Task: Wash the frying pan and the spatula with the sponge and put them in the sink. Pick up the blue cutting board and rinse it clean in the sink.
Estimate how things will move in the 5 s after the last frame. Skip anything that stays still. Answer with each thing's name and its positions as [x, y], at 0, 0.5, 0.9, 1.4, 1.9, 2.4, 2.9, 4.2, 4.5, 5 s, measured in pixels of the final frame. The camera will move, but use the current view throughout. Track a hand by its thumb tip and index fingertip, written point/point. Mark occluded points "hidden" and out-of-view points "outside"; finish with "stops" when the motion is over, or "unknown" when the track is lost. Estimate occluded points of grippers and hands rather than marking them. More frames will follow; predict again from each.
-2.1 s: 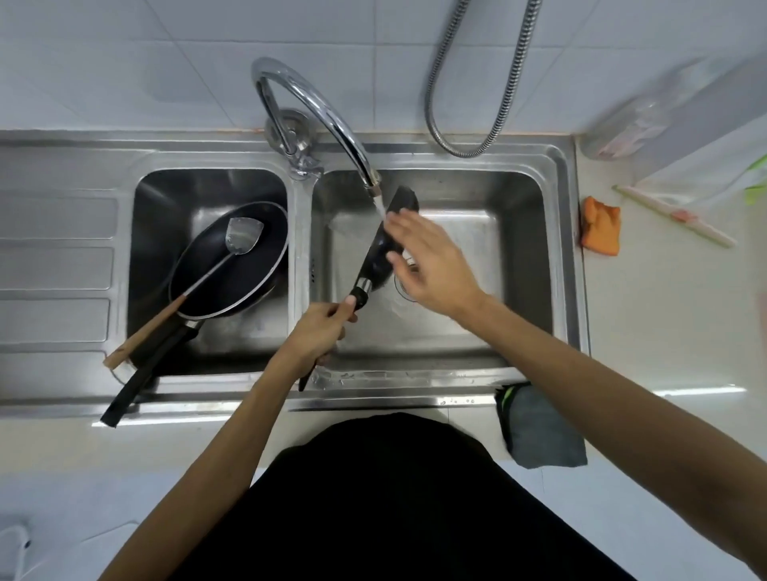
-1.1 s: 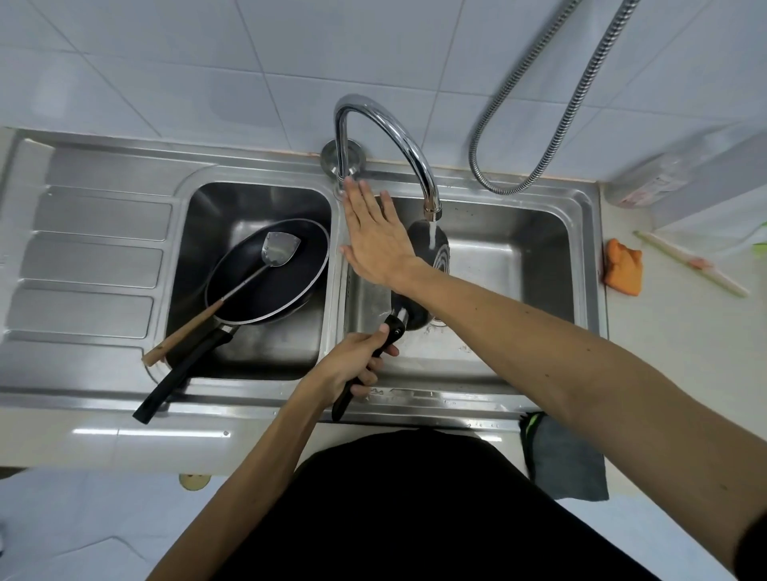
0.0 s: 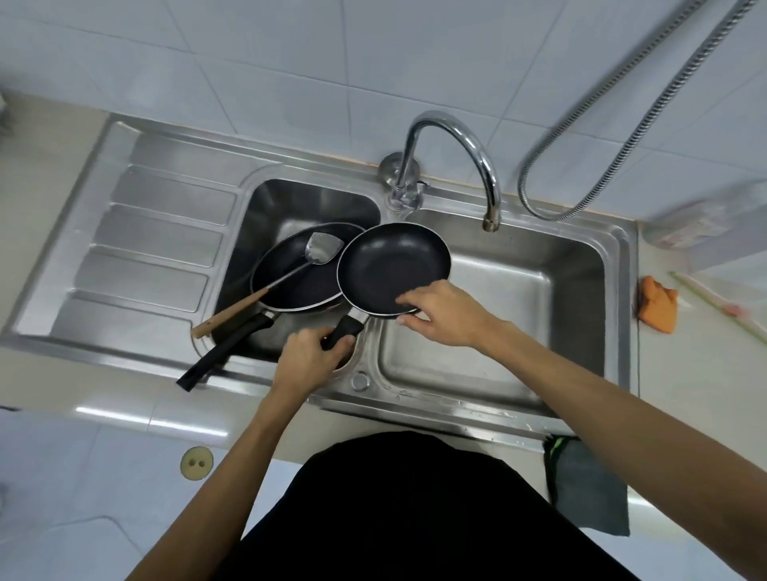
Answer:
small black frying pan: [393, 268] [322, 253] [323, 260] [322, 258] [313, 255] [313, 248] [314, 259] stops
metal spatula with wooden handle: [266, 290] [266, 290] [264, 291] [257, 294] [248, 292] [245, 292] [244, 304] stops
left hand: [349, 337]/[338, 348] [282, 310]/[270, 314] [257, 284]/[243, 295] [250, 289]/[227, 296] [245, 289]/[226, 307] [258, 325]/[241, 312] [328, 336]/[305, 311] outside outside outside
right hand: [402, 316]/[401, 300] [336, 275]/[337, 281] [341, 280]/[339, 288] [331, 278]/[327, 280] [334, 279]/[317, 279] [317, 290]/[314, 268] [385, 302]/[396, 283] outside outside outside

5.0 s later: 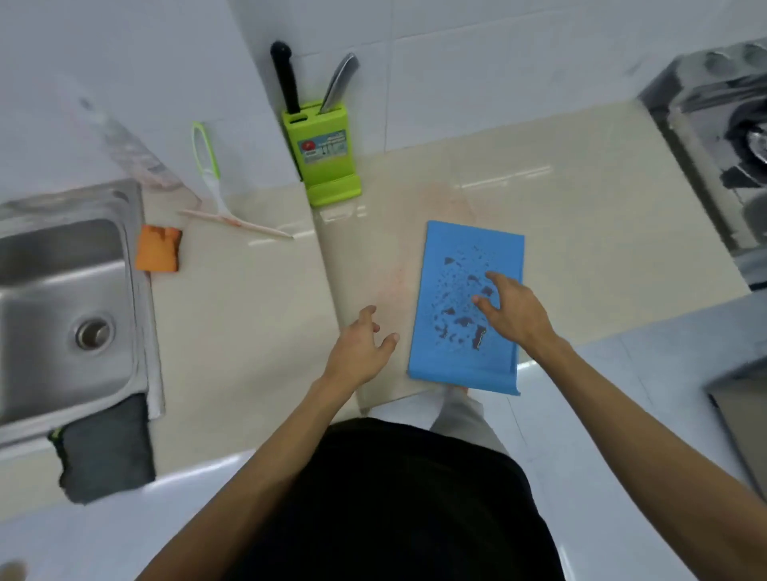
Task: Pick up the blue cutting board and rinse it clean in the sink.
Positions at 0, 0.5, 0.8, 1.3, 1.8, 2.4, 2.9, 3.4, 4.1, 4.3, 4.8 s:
blue cutting board: [467, 305] [462, 308] [461, 306] [462, 311] [452, 310] [345, 371] [207, 392] [48, 402] outside outside outside
left hand: [395, 332]/[371, 305] [453, 373]/[419, 378] [458, 371]/[437, 381] [452, 382]/[444, 381] [421, 388]/[420, 380] [216, 479]/[222, 471] [15, 496]/[41, 490] outside outside outside outside
right hand: [477, 298]/[491, 277] [490, 244]/[492, 227] [483, 236]/[484, 224] [481, 227]/[481, 228] [488, 213]/[493, 226] [422, 272]/[421, 286] [298, 305]/[302, 322] [144, 322]/[132, 345] outside outside outside

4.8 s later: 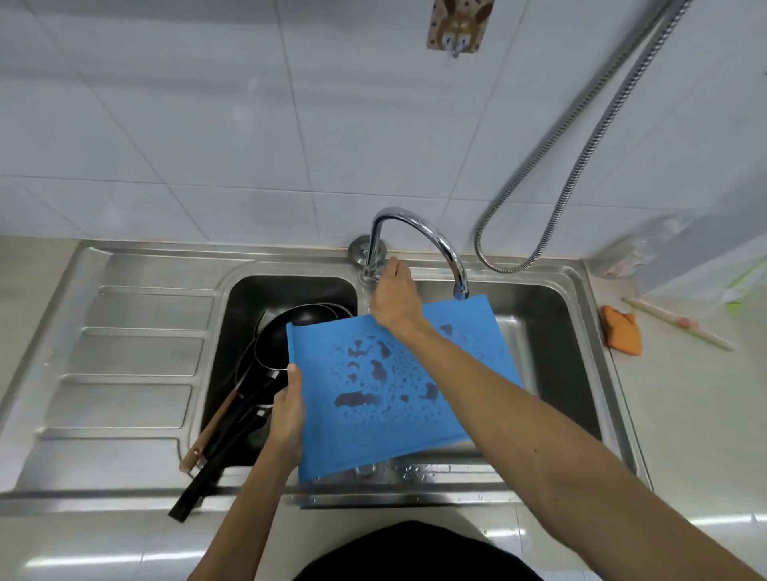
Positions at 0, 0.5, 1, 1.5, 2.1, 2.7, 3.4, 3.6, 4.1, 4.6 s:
blue cutting board: [398, 383] [404, 381] [412, 381] [424, 377] [425, 370] [438, 365] [460, 361] [459, 357] [483, 348] [473, 344]
orange sponge: [621, 331] [621, 331] [621, 331] [616, 320] [605, 320] [465, 301] [420, 314] [447, 350] [403, 321] [447, 307]
left hand: [293, 363]/[327, 387] [301, 361]/[330, 378] [313, 359]/[340, 377] [329, 359]/[353, 380] [331, 351]/[354, 373] [339, 347]/[367, 364] [361, 338]/[385, 357] [365, 335]/[387, 351] [386, 320]/[411, 335] [385, 315]/[403, 333]
right hand: [375, 290]/[400, 260] [379, 305]/[393, 268] [375, 311]/[393, 268] [616, 314]/[635, 314] [611, 326]/[623, 322] [461, 313]/[455, 295] [417, 321]/[421, 317] [442, 360]/[443, 351] [420, 337]/[399, 319] [447, 317]/[444, 298]

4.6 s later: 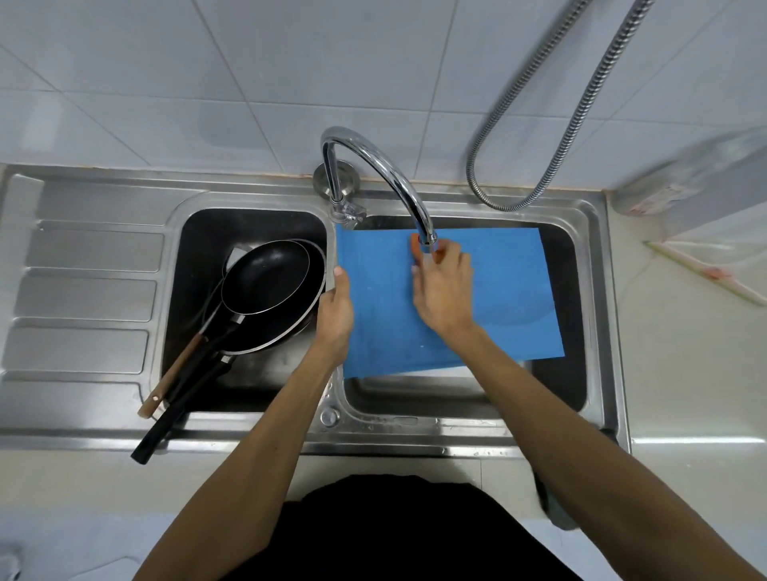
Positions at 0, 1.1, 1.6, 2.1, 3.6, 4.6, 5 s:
blue cutting board: [447, 300] [403, 306] [438, 308] [436, 319] [402, 316] [407, 338] [346, 355]
orange sponge: [429, 249] [445, 311] [375, 255] [461, 247] [460, 304] [435, 327] [385, 294]
left hand: [343, 265]/[368, 283] [308, 276]/[341, 302] [342, 268]/[366, 290] [350, 274]/[363, 304] [301, 287]/[332, 311] [277, 276]/[332, 299] [281, 333]/[279, 338]
right hand: [421, 265]/[421, 241] [451, 339]/[438, 312] [365, 288]/[372, 248] [437, 268]/[454, 250] [442, 332]/[452, 297] [407, 332]/[397, 306] [367, 322]/[358, 295]

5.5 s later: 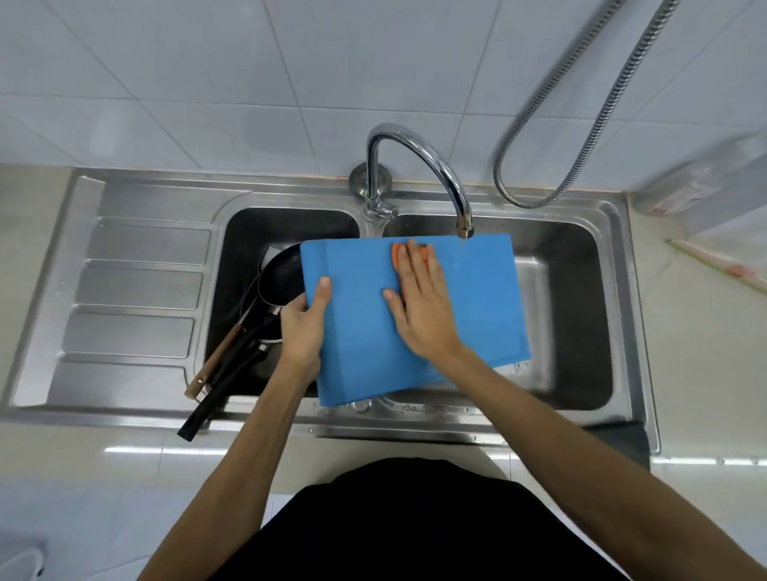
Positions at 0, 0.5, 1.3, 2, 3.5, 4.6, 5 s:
blue cutting board: [415, 314] [424, 299] [435, 289] [436, 289] [459, 308] [464, 305] [530, 297]
orange sponge: [407, 254] [453, 222] [427, 278] [392, 315] [526, 284] [656, 288] [656, 288]
left hand: [329, 278]/[340, 291] [346, 260]/[360, 278] [374, 244]/[385, 263] [369, 239]/[387, 257] [394, 261]/[414, 280] [357, 271]/[375, 290] [394, 226]/[391, 240]
right hand: [388, 287]/[402, 248] [443, 244]/[450, 214] [419, 306]/[426, 270] [396, 344]/[389, 303] [541, 306]/[526, 280] [580, 270]/[561, 295] [675, 286]/[660, 276]

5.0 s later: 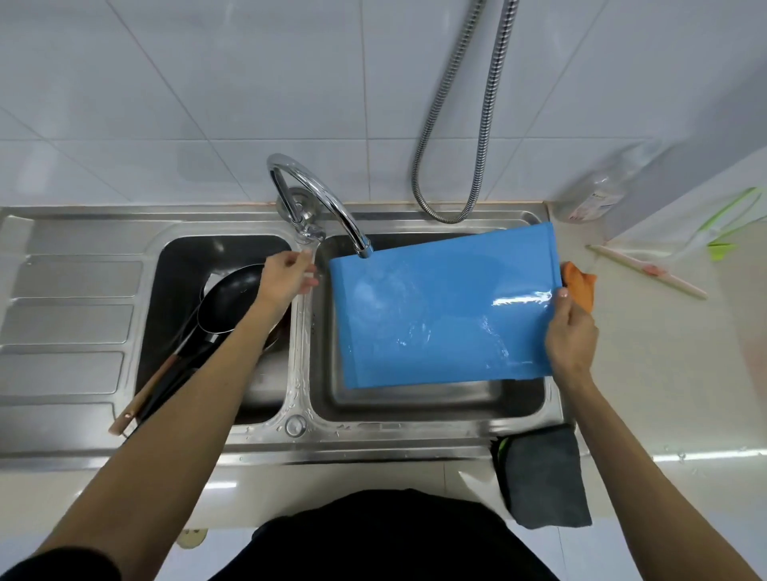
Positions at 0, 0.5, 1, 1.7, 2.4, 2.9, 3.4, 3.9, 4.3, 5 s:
blue cutting board: [448, 309] [454, 314] [443, 338] [376, 398] [369, 432] [344, 399] [393, 381] [457, 366] [479, 371] [503, 377]
dark grey cloth with green trim: [542, 476] [542, 476] [542, 476] [533, 482] [526, 490] [508, 477] [514, 465] [525, 475] [560, 485] [517, 400]
chrome faucet handle: [310, 237] [308, 217] [309, 228] stops
left hand: [311, 248]/[311, 261] [315, 217]/[319, 226] [332, 311]/[347, 323] [296, 398]/[300, 390] [290, 428]/[293, 423] [279, 397]/[278, 395] [347, 371]/[339, 373] [402, 355]/[389, 357] [423, 357]/[409, 356] [424, 343]/[434, 355]
right hand: [570, 291]/[563, 281] [574, 305]/[561, 338] [571, 337]/[554, 367] [561, 458]/[567, 444] [550, 473]/[563, 462] [486, 490]/[507, 453] [526, 494]/[521, 451] [528, 480]/[535, 458] [558, 475]/[565, 462] [492, 396]/[507, 366]

